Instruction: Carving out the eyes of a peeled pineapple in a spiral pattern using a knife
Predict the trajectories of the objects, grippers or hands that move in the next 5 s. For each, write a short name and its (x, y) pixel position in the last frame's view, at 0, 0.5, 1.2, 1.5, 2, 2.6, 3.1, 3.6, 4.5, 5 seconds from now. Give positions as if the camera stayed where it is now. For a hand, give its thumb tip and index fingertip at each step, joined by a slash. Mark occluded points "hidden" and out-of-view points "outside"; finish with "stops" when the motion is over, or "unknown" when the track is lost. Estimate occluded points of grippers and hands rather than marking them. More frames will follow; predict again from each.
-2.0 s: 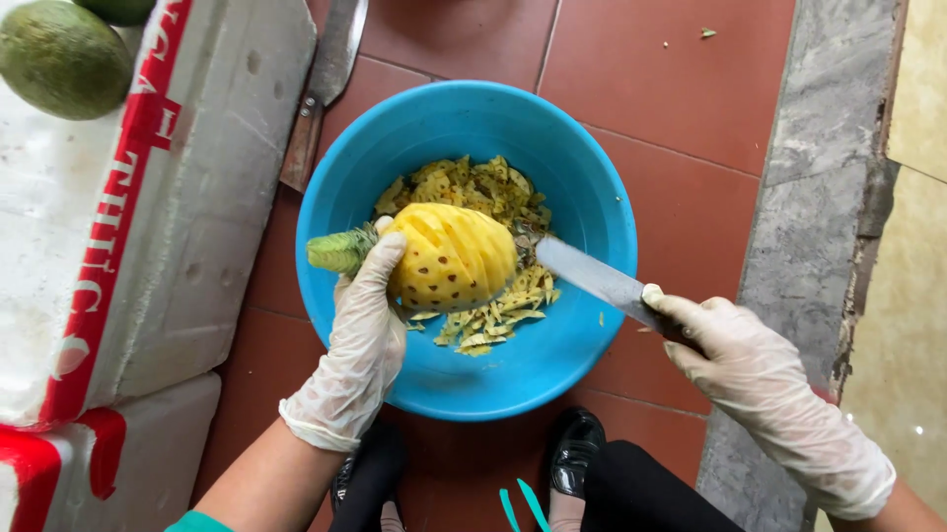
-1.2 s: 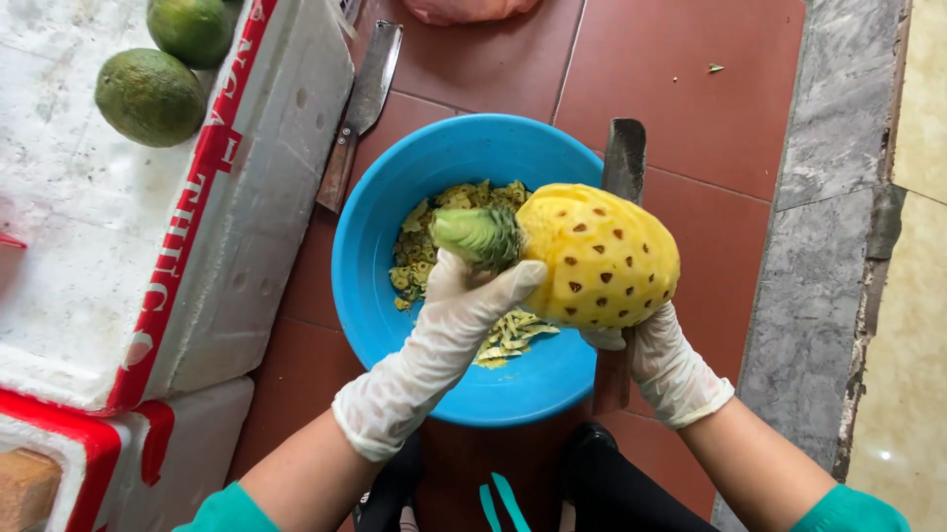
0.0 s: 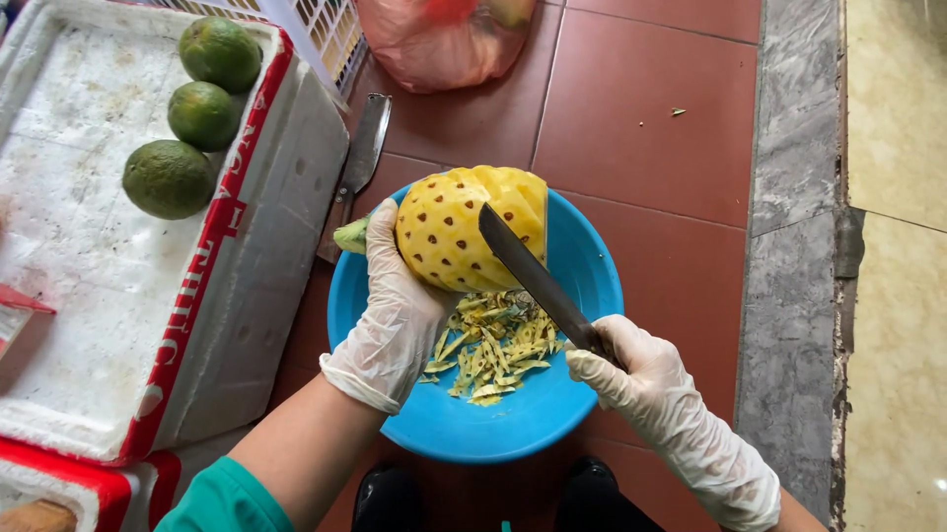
peeled pineapple: (471, 229) (465, 231) (487, 247) (476, 250) (475, 252) (494, 274) (470, 258) (479, 267) (494, 282) (503, 295)
long round-tipped knife: (568, 318) (562, 317) (554, 309) (589, 328) (581, 334) (573, 317) (576, 355) (561, 338) (596, 362) (579, 348)
left hand: (410, 191)/(421, 187) (402, 199)/(414, 195) (402, 216)/(426, 216) (403, 218)/(426, 220) (401, 216)/(429, 220) (428, 232)/(432, 231) (399, 227)/(426, 241) (410, 232)/(441, 249) (430, 228)/(472, 249) (447, 241)/(474, 258)
right hand: (574, 356)/(579, 354) (572, 353)/(578, 358) (542, 334)/(549, 348) (606, 332)/(555, 397) (595, 332)/(550, 400) (588, 306)/(541, 385) (582, 386)/(585, 394) (569, 369)/(574, 379) (613, 368)/(586, 433) (592, 350)/(564, 421)

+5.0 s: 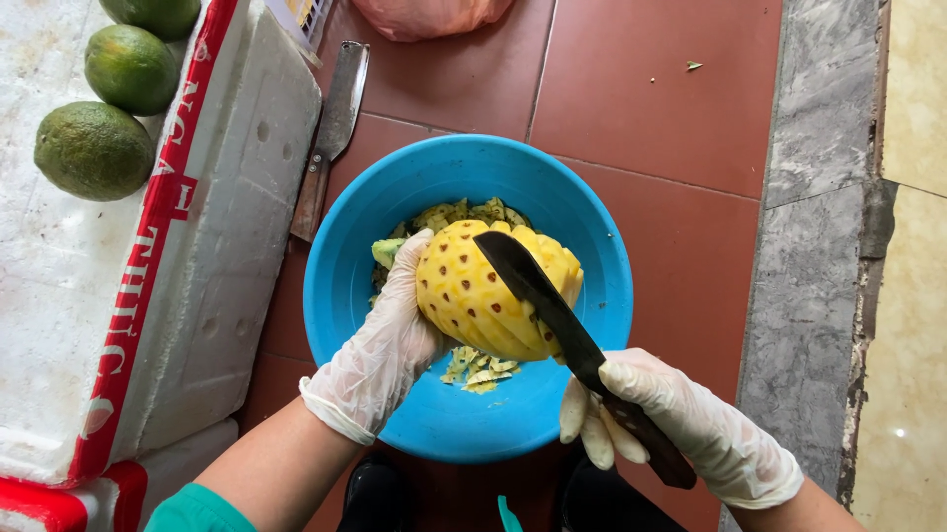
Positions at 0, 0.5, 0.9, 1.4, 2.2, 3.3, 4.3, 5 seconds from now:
peeled pineapple: (494, 288) (464, 252) (464, 253) (479, 253) (509, 238) (494, 258) (506, 265) (514, 267)
long round-tipped knife: (582, 355) (556, 358) (553, 354) (554, 352) (571, 332) (593, 366) (570, 345) (582, 352)
left hand: (430, 229)/(462, 246) (377, 228)/(391, 228) (375, 235)/(396, 229) (389, 234)/(393, 219) (443, 237)/(430, 183) (411, 230)/(429, 228) (430, 243)/(436, 219) (430, 248)/(442, 221)
right hand: (598, 360)/(565, 433) (559, 389)/(564, 388) (557, 385)/(564, 387) (550, 379)/(551, 389) (573, 341)/(535, 387) (600, 359)/(553, 427) (582, 346)/(526, 400) (599, 354)/(534, 417)

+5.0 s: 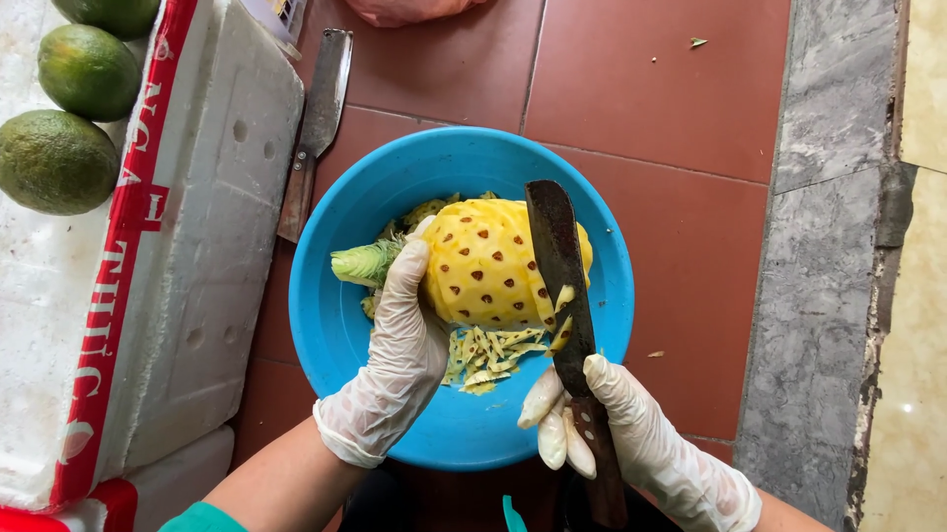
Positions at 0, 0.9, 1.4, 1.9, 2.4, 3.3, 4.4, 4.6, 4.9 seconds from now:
peeled pineapple: (502, 263) (516, 282) (458, 258) (474, 260) (480, 257) (491, 255) (507, 266) (509, 272) (519, 271)
long round-tipped knife: (574, 352) (575, 340) (556, 357) (544, 356) (543, 354) (576, 354) (567, 347) (566, 344) (562, 322)
left hand: (411, 248)/(427, 217) (447, 265)/(450, 228) (379, 243)/(378, 235) (388, 248)/(415, 246) (393, 249)/(407, 240) (404, 239)/(424, 232) (424, 248)/(433, 243) (426, 253)/(438, 247) (440, 248)/(454, 226)
right hand: (591, 355)/(525, 420) (594, 328)/(524, 406) (557, 386)/(551, 399) (546, 385)/(554, 386) (542, 377)/(549, 380) (583, 352)/(541, 414) (576, 348)/(536, 408) (573, 343)/(533, 406) (574, 318)/(529, 387)

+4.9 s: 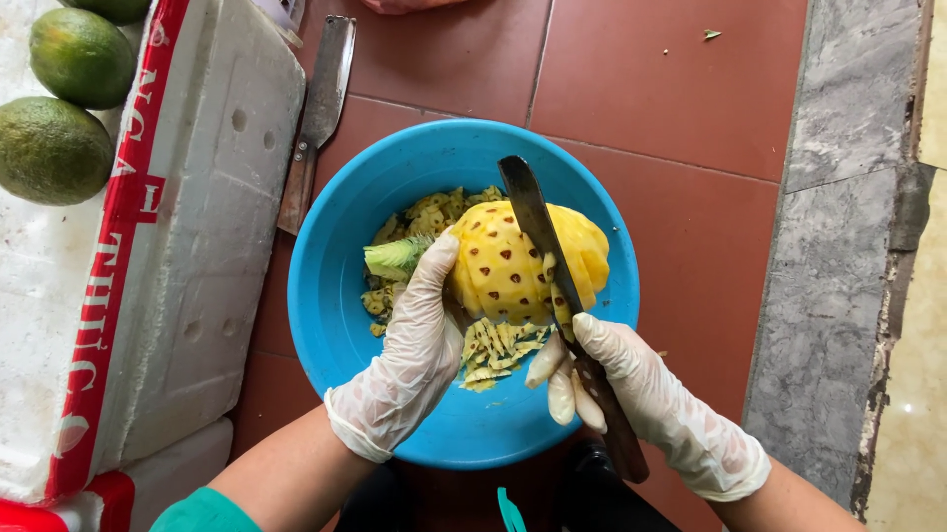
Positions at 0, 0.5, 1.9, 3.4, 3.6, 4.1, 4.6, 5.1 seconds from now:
peeled pineapple: (525, 263) (494, 251) (531, 275) (510, 270) (517, 275) (528, 289) (491, 266) (490, 254)
long round-tipped knife: (568, 316) (563, 354) (558, 366) (586, 364) (586, 361) (585, 353) (580, 368) (549, 372)
left hand: (445, 238)/(459, 217) (419, 242)/(413, 214) (459, 279)/(459, 218) (448, 262)/(442, 224) (454, 270)/(450, 228) (475, 289)/(467, 240) (433, 251)/(418, 234) (404, 243)/(424, 242)
right hand: (580, 312)/(533, 381) (561, 380)/(554, 389) (578, 408)/(549, 410) (608, 360)/(550, 440) (609, 357)/(551, 443) (608, 341)/(550, 433) (583, 377)/(566, 415) (550, 399)/(552, 399)

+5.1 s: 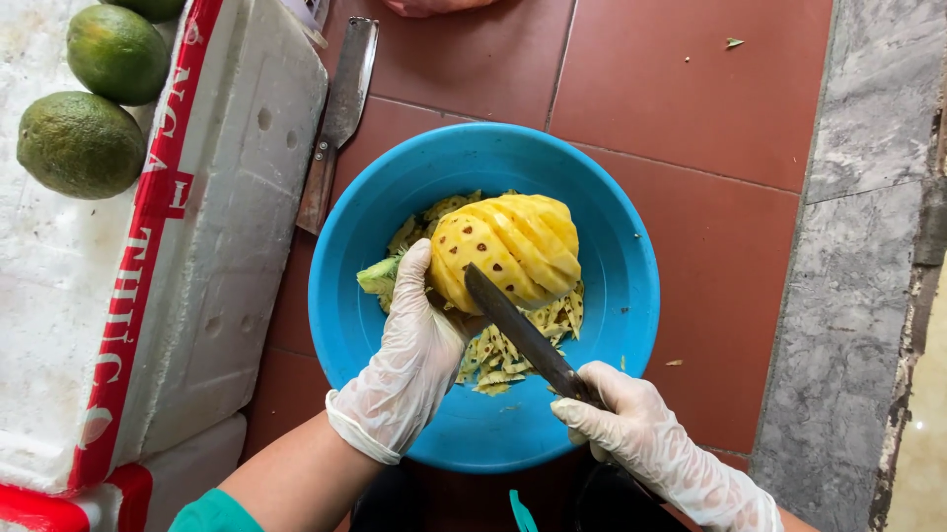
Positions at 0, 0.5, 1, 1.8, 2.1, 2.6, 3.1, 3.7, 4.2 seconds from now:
peeled pineapple: (503, 254) (516, 252) (531, 253) (527, 256) (531, 257) (552, 260) (563, 270) (560, 263) (536, 247)
long round-tipped knife: (559, 374) (568, 360) (556, 332) (594, 352) (593, 351) (591, 334) (593, 332) (588, 320) (577, 337)
left hand: (418, 241)/(438, 242) (430, 243)/(449, 239) (448, 251)/(477, 240) (445, 240)/(460, 238) (449, 243)/(463, 240) (470, 246)/(492, 235) (480, 258)/(502, 246) (483, 253)/(504, 240) (491, 251)/(466, 220)
right hand: (559, 401)/(561, 401) (564, 385)/(573, 384) (549, 356)/(556, 363) (601, 357)/(569, 409) (599, 357)/(567, 406) (598, 341)/(564, 393) (599, 346)/(562, 391) (596, 327)/(554, 379) (567, 352)/(548, 373)

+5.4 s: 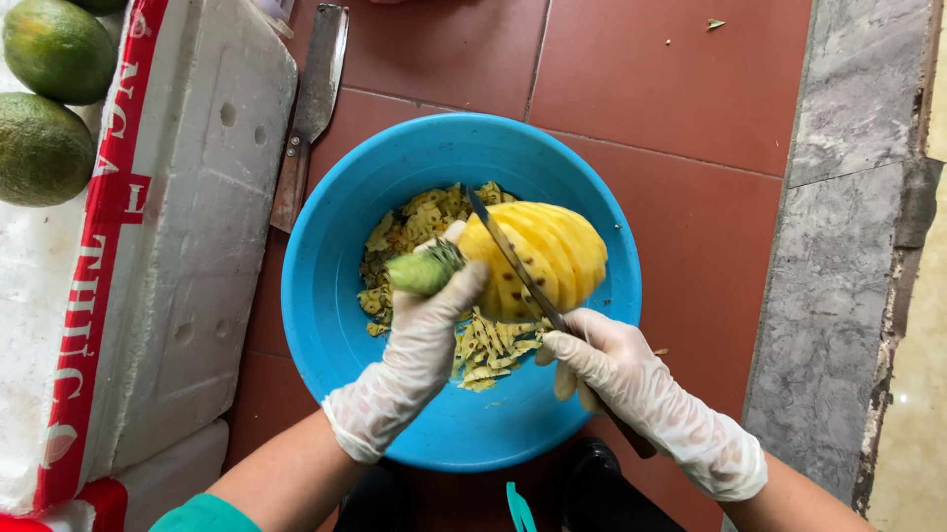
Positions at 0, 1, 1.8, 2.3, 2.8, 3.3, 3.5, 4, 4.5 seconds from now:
peeled pineapple: (530, 262) (528, 265) (516, 266) (515, 271) (514, 269) (519, 268) (527, 272) (540, 287) (496, 262)
long round-tipped knife: (556, 321) (587, 354) (588, 365) (571, 364) (590, 363) (593, 364) (590, 358) (585, 350) (592, 368)
left hand: (480, 268)/(473, 240) (468, 264)/(460, 224) (478, 276)/(463, 226) (483, 292)/(456, 235) (481, 280)/(461, 229) (476, 268)/(462, 222) (482, 273)/(469, 225) (508, 301)/(491, 243) (455, 250)/(441, 229)
right hand: (548, 335)/(545, 360) (601, 348)/(556, 421) (595, 382)/(580, 407) (568, 381)/(565, 405) (596, 368)/(565, 421) (605, 352)/(564, 427) (605, 346)/(564, 425) (597, 332)/(558, 420) (596, 374)/(572, 421)

